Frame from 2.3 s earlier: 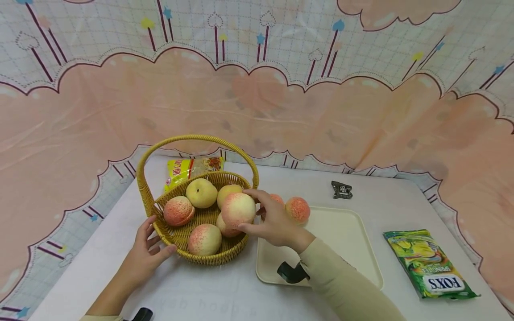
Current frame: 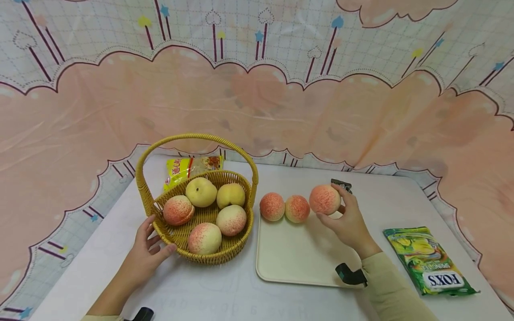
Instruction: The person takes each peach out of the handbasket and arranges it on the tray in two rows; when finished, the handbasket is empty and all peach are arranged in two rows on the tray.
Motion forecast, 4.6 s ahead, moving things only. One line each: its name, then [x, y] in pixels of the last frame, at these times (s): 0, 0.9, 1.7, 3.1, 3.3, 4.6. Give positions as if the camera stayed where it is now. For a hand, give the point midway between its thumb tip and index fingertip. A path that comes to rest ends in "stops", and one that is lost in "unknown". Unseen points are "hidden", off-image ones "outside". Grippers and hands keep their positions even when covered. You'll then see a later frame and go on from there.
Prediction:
pink and cream peach: [324, 200] [325, 207] [324, 212] stops
left hand: [160, 227] [160, 227] [160, 227] [164, 225] [165, 225] [171, 227]
right hand: [318, 199] [323, 204] [322, 207] [322, 208] [322, 208] [325, 192]

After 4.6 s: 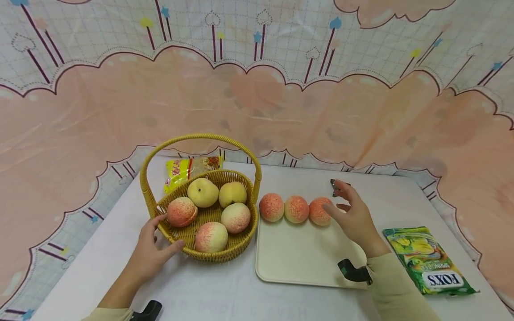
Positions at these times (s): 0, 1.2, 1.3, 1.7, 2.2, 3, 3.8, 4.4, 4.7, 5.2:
pink and cream peach: [211, 238] [211, 238] [211, 238] [211, 238] [211, 238] [209, 238] [208, 239] [209, 237] [210, 230] [214, 225]
right hand: [324, 193] [238, 214] [230, 216] [214, 223] [203, 228] [199, 233] [202, 236] [202, 233] [204, 226] [206, 220]

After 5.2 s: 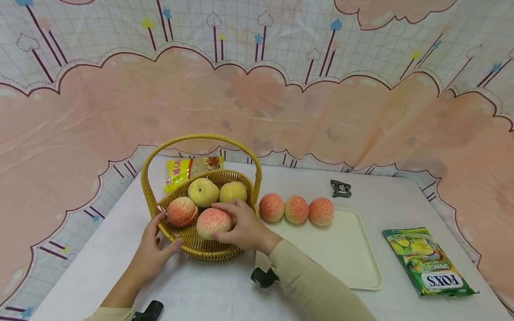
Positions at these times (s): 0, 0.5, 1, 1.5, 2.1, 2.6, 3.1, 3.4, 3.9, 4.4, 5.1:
pink and cream peach: [214, 224] [227, 221] [241, 216] [247, 212] [254, 209] [262, 209] [277, 207] [290, 208] [308, 206] [327, 205] [348, 209]
right hand: [207, 219] [217, 217] [233, 207] [238, 210] [247, 206] [255, 208] [272, 207] [283, 206] [302, 205] [320, 204] [343, 205]

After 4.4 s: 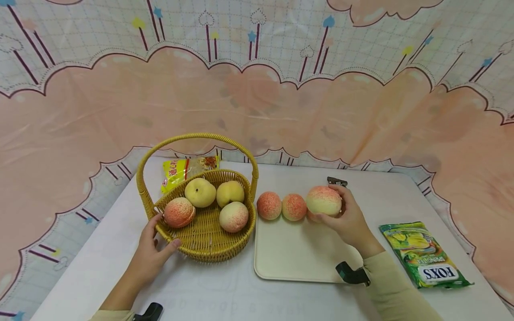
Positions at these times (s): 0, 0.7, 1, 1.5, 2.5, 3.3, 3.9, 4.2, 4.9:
pink and cream peach: [324, 202] [345, 205] [347, 206] [347, 208] stops
right hand: [317, 201] [340, 202] [343, 202] [342, 204] [340, 204] [341, 205] [342, 205] [343, 203] [329, 201]

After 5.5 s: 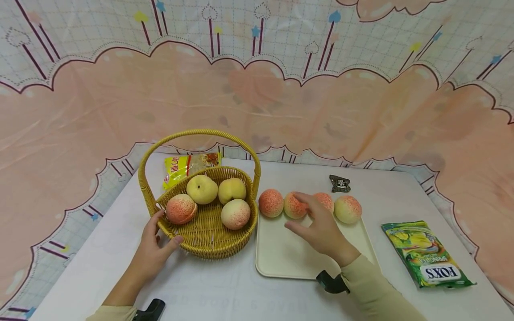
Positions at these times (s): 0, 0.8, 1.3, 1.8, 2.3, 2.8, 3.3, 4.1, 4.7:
pink and cream peach: [235, 214] [235, 214] [235, 215] [234, 215] [233, 215] [231, 215] [230, 217] [226, 222] [224, 215]
right hand: [284, 209] [237, 212] [226, 211] [224, 213] [223, 215] [223, 214] [221, 216] [218, 219] [220, 210]

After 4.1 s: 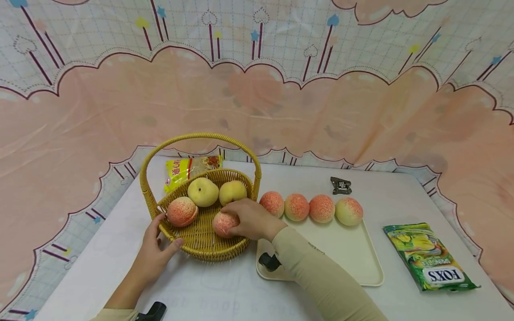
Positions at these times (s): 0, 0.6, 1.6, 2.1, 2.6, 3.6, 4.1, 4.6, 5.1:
pink and cream peach: [226, 224] [225, 217] [269, 215] [279, 232] [276, 248] [272, 259] stops
right hand: [219, 221] [221, 212] [268, 212] [277, 229] [274, 243] [268, 258] stops

